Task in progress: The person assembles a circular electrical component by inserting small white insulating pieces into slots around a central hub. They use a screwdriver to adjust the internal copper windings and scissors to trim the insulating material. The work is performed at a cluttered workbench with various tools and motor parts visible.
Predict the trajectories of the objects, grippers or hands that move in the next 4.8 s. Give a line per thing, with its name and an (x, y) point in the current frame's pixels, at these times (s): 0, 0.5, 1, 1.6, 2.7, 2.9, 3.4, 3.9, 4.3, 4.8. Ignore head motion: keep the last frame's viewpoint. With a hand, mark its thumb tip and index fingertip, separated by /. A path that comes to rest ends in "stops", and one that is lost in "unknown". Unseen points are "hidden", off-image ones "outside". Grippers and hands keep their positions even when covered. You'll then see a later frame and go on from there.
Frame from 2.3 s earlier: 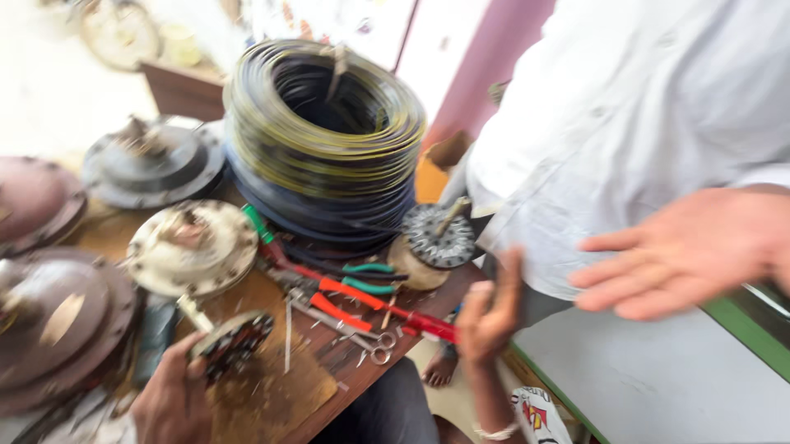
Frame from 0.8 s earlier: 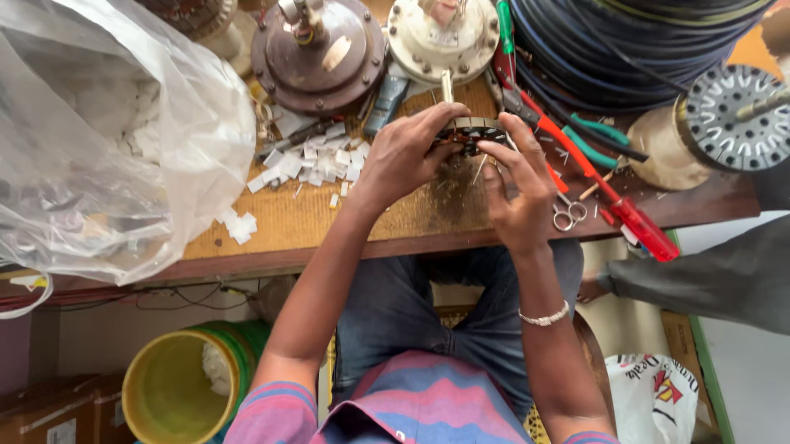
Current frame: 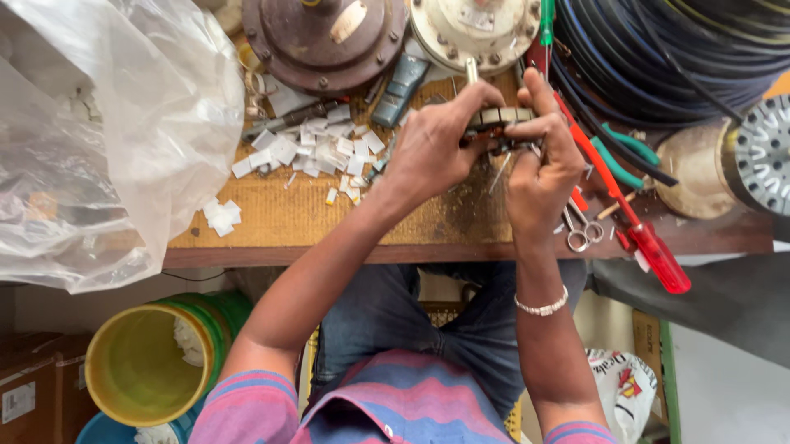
copper-wound stator with shaft: (500, 126) (503, 124) (481, 139) stops
green-handled screwdriver: (547, 30) (547, 30) (547, 30) (547, 30) (609, 30) (648, 79) (535, 120) (530, 111) (537, 107) (531, 146)
left hand: (493, 138)/(496, 98) (494, 131)/(512, 99) (464, 184)/(462, 131) (448, 176)/(487, 155) (486, 155)/(475, 95) (486, 152)/(481, 116) stops
right hand: (526, 147)/(511, 135) (517, 140)/(513, 137) (504, 160)/(506, 140) (501, 157)/(509, 142) (589, 61)/outside (633, 83)/(643, 50) (509, 126)/(535, 88) (499, 111)/(525, 102) (506, 100)/(536, 93) (502, 122)/(527, 116)

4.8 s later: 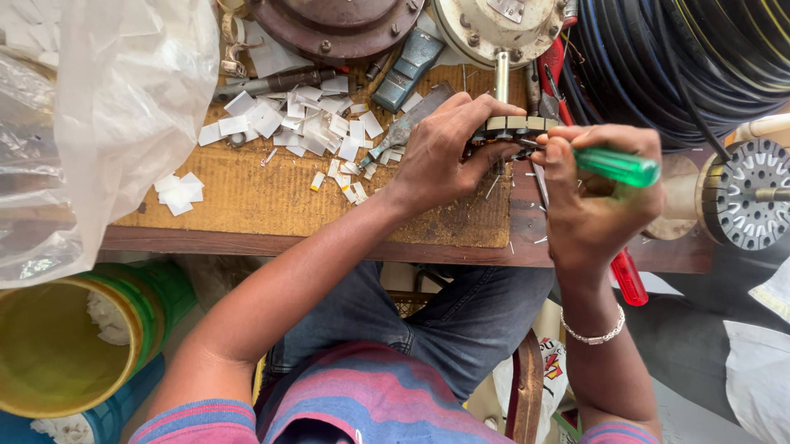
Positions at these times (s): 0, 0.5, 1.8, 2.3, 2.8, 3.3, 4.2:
green-handled screwdriver: (592, 160) (590, 161) (638, 163) (633, 170) (672, 150) (612, 151) hidden
right hand: (560, 124)/(590, 122) (547, 145)/(567, 135) (600, 152)/(604, 137) (597, 151)/(598, 142) (625, 131)/(626, 127) (568, 148)/(580, 132) (566, 139)/(560, 114)

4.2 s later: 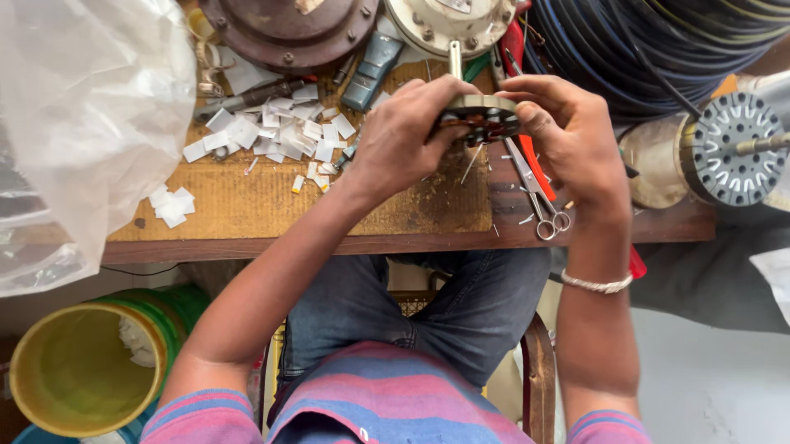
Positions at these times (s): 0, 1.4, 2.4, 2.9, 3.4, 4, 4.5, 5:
copper-wound stator with shaft: (478, 116) (470, 115) (465, 102) (456, 114) stops
steel scissors: (535, 189) (535, 189) (535, 189) (535, 189) (535, 189) (569, 245) (546, 269) (535, 262)
small white insulating piece: hidden hidden hidden hidden hidden hidden (236, 231) (339, 217)
left hand: (462, 130)/(468, 96) (459, 128)/(468, 82) (467, 114)/(464, 42) (310, 166)/(306, 165) (198, 230)/(190, 224) (247, 230)/(178, 185) (235, 253)/(226, 231) (329, 219)/(330, 204)
right hand: (515, 109)/(508, 87) (479, 133)/(480, 111) (533, 108)/(547, 65) (567, 200)/(566, 187) (545, 222)/(552, 203) (581, 243)/(575, 239) (544, 268)/(560, 251) (494, 294)/(500, 276)

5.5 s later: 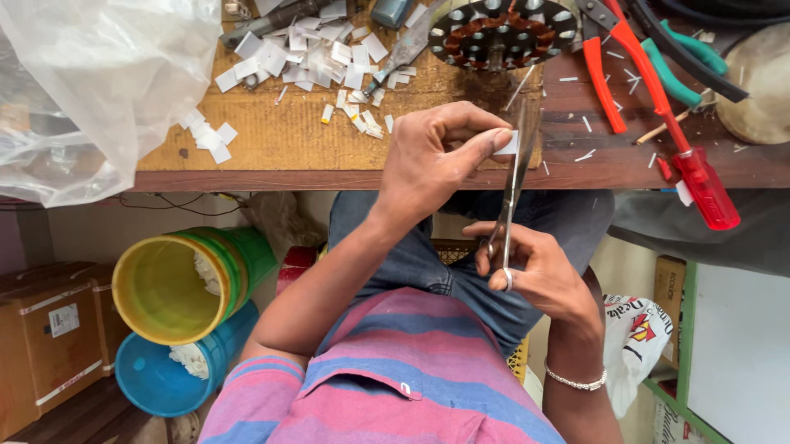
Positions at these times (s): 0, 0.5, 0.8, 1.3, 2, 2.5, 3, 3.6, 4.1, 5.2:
steel scissors: (510, 197) (494, 197) (491, 193) (484, 192) (559, 192) (522, 205) (507, 204) (499, 204) (670, 143) outside
small white insulating piece: (507, 142) (491, 137) (483, 133) (470, 133) (495, 147) (518, 145) (506, 146) (492, 146) (424, 168) (481, 204)
left hand: (502, 138)/(505, 132) (486, 127)/(489, 123) (479, 124)/(482, 119) (467, 120)/(470, 120) (486, 144)/(495, 122) (514, 139)/(516, 131) (501, 138)/(500, 134) (487, 136)/(488, 141) (413, 167)/(420, 164) (481, 183)/(483, 181)
right hand: (488, 285)/(471, 233) (478, 278)/(462, 230) (478, 275)/(463, 233) (471, 266)/(464, 245) (501, 244)/(507, 207) (496, 297)/(474, 240) (479, 303)/(467, 243) (477, 298)/(468, 258) (594, 210)/(597, 176) (509, 234)/(510, 227)

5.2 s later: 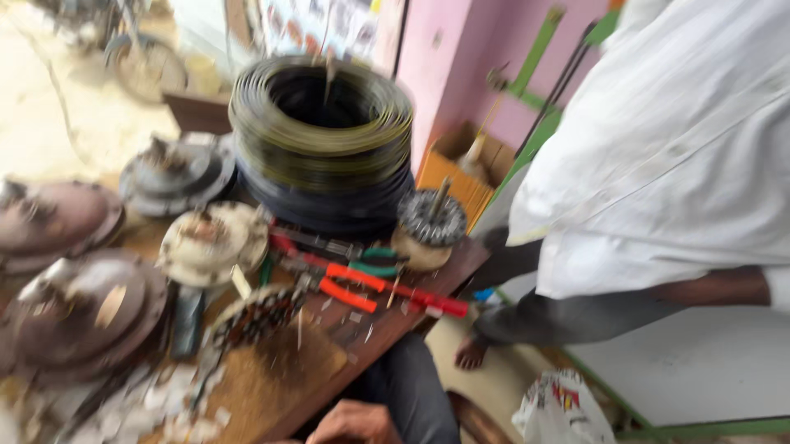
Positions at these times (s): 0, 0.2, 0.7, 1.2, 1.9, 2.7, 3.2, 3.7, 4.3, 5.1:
small white insulating piece: (303, 433) (312, 432) (300, 439) (277, 441) (301, 425) outside outside outside outside (376, 346)
left hand: (303, 419)/(303, 416) outside/(304, 443) outside/(303, 437) outside (297, 436)/(294, 426) outside outside outside outside outside
right hand: (318, 440)/(317, 434) (323, 433)/(321, 420) outside/(307, 437) (287, 441)/(285, 426) (305, 418)/(300, 390) outside outside outside outside (378, 351)/(385, 354)

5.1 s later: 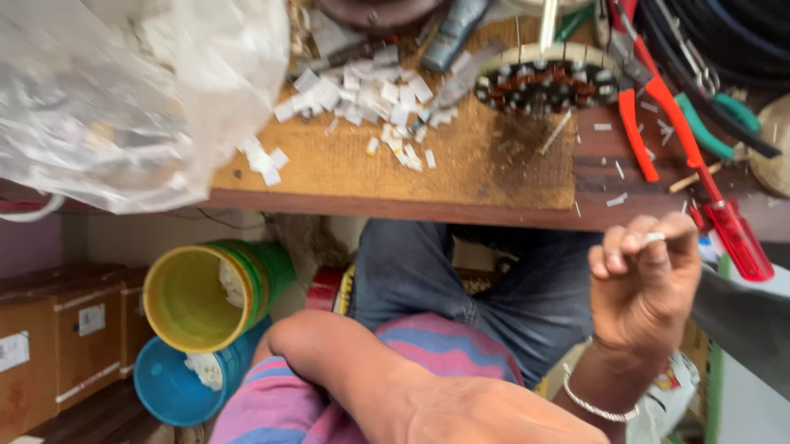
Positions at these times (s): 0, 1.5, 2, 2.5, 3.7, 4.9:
copper-wound stator with shaft: (546, 80) (574, 73) (577, 68) (572, 69) (577, 66) (546, 102)
small white insulating piece: (654, 237) (587, 80) (576, 77) (589, 76) (578, 69) (548, 115)
left hand: outside (566, 85)/(576, 50) (571, 83)/(571, 47) (560, 93)/(580, 62) (552, 82)/(565, 54) (536, 124)/(566, 89)
right hand: (655, 247)/(651, 252) (601, 85)/(607, 78) (587, 85)/(590, 82) (602, 74)/(608, 72) (584, 81)/(589, 69) (545, 121)/(573, 95)

